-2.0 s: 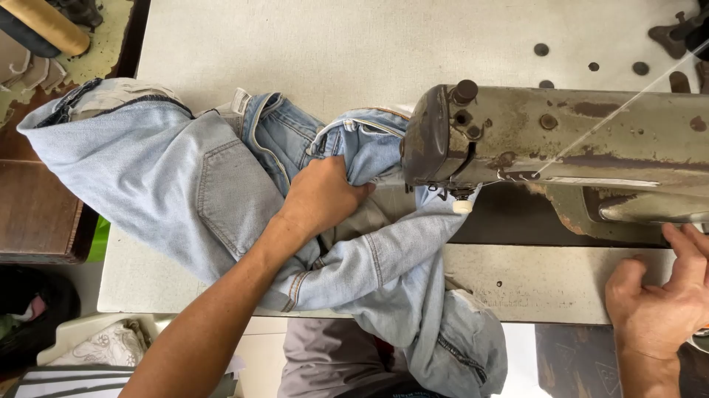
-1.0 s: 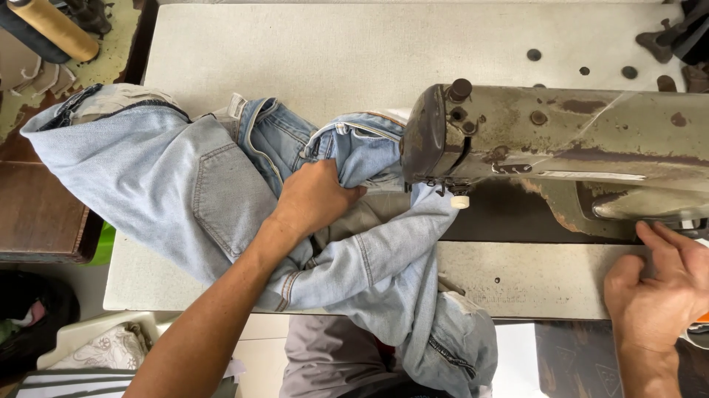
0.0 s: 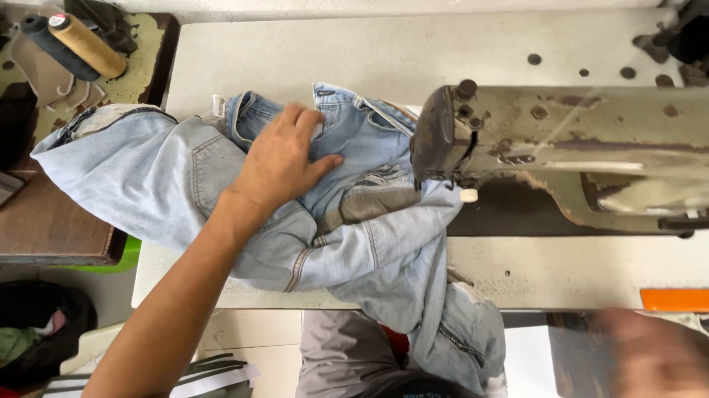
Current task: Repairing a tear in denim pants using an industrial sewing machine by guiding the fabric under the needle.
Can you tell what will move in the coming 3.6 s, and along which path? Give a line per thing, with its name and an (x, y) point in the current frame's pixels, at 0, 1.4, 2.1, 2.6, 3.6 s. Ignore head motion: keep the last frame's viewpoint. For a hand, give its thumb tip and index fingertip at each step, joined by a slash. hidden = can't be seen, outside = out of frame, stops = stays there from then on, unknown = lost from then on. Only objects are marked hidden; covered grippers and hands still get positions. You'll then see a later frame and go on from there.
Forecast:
light blue denim jeans: (305, 210) (438, 274) (433, 254) (426, 256) (415, 240)
left hand: (341, 166)/(326, 127) (424, 272)/(419, 225) (420, 271)/(415, 228) (403, 274)/(391, 270) (399, 236)/(412, 209)

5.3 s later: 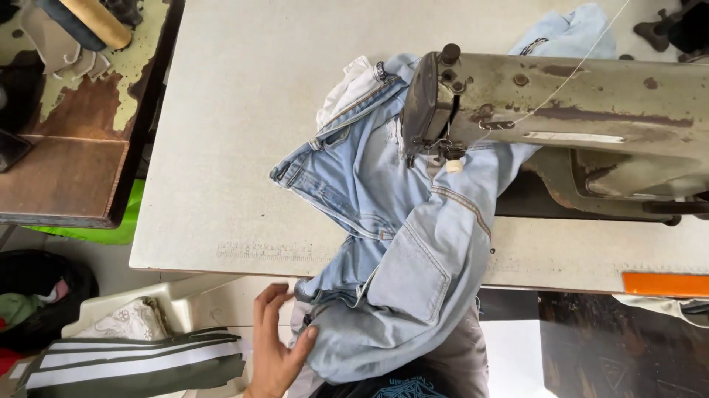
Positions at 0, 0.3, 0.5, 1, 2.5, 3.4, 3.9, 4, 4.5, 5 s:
light blue denim jeans: (410, 210) (406, 210) (400, 217) (362, 198) (390, 203) (394, 209) (388, 214) (388, 213) (403, 212) (382, 223)
left hand: (312, 329)/(295, 295) (325, 300)/(324, 292) (301, 308)/(299, 303) (250, 61)/(244, 59) (377, 134)/(380, 116) (386, 131)/(386, 128) (395, 147)/(382, 142) (396, 145)/(388, 145) (407, 186)/(400, 182) (450, 237)/(419, 204)

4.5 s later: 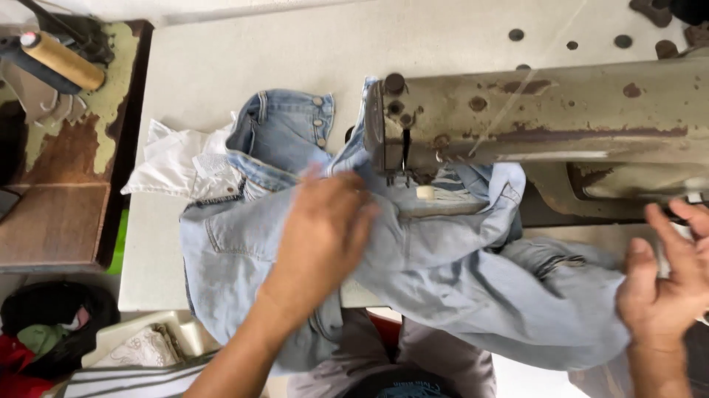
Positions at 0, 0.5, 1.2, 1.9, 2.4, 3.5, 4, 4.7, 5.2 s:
light blue denim jeans: (377, 232) (357, 246) (346, 243) (351, 242) (346, 233) (342, 238) (337, 242) (358, 247) (344, 247)
left hand: (375, 208)/(368, 203) (425, 259)/(394, 222) (425, 253)/(377, 238) (375, 193)/(343, 188) (353, 179)/(347, 178) (350, 181)/(341, 185) (352, 189)/(342, 188) (355, 153)/(318, 120) (377, 191)/(351, 168)
right hand: (641, 241)/(650, 209) (634, 217)/(667, 191) (638, 222)/(642, 202) (641, 222)/(661, 197) (659, 229)/(656, 197) (654, 233)/(660, 198) (657, 231)/(643, 197) (500, 161)/(510, 158) (591, 214)/(604, 194)

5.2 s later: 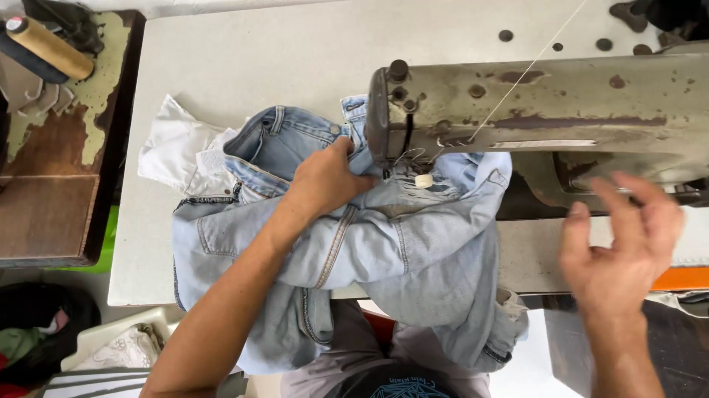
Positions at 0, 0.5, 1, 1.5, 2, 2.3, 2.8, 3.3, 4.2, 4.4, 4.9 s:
light blue denim jeans: (343, 238) (347, 231) (340, 237) (339, 231) (339, 238) (335, 232) (334, 237) (331, 232) (326, 231) stops
left hand: (376, 181)/(350, 160) (362, 170)/(355, 150) (360, 183)/(354, 160) (358, 174)/(352, 152) (355, 184)/(348, 159) (352, 175)/(347, 148) (349, 181)/(345, 155) (346, 174)/(340, 151) (339, 172)/(334, 153) stops
right hand: (582, 200)/(594, 181) (613, 225)/(612, 189) (607, 220)/(626, 180) (615, 226)/(616, 191) (614, 227)/(634, 186) (611, 229)/(628, 186) (617, 229)/(612, 192) (618, 232)/(627, 188) (621, 231)/(624, 190) (622, 230)/(615, 193) (614, 231)/(628, 188)

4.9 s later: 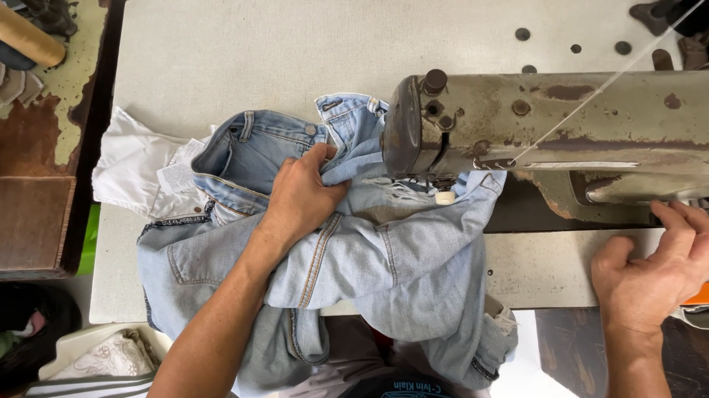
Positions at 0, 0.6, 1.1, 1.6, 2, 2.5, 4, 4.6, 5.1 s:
light blue denim jeans: (327, 245) (323, 251) (321, 245) (320, 252) (316, 245) (314, 252) (308, 252) (306, 246) (305, 256)
left hand: (343, 183)/(336, 158) (340, 192)/(335, 171) (338, 180)/(332, 160) (335, 191)/(328, 169) (332, 181)/(325, 164) (328, 194)/(322, 174) (321, 189)/(316, 171) (317, 181)/(314, 166) (314, 195)/(312, 180)
right hand: (637, 249)/(655, 206) (642, 246)/(641, 207) (643, 248)/(650, 207) (641, 250)/(653, 207) (643, 250)/(648, 210) (643, 250)/(662, 207) (647, 249)/(642, 210) (648, 250)/(656, 208) (647, 248)/(645, 208)

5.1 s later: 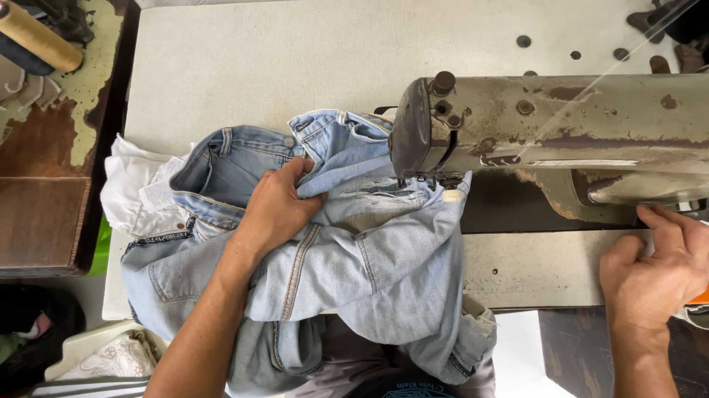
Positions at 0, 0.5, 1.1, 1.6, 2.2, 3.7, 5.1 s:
light blue denim jeans: (310, 254) (321, 256) (330, 251) (329, 248) (323, 249) (318, 244) (313, 244)
left hand: (319, 195)/(318, 181) (325, 194)/(327, 180) (376, 198)/(343, 166) (379, 193)/(353, 183) (370, 191)/(349, 184) (367, 189)/(347, 184) (363, 190)/(343, 186)
right hand: (645, 248)/(642, 209) (409, 260)/(434, 227) (440, 241)/(465, 210) (614, 228)/(643, 205) (644, 252)/(649, 213) (643, 252)/(645, 215) (638, 251)/(672, 210)

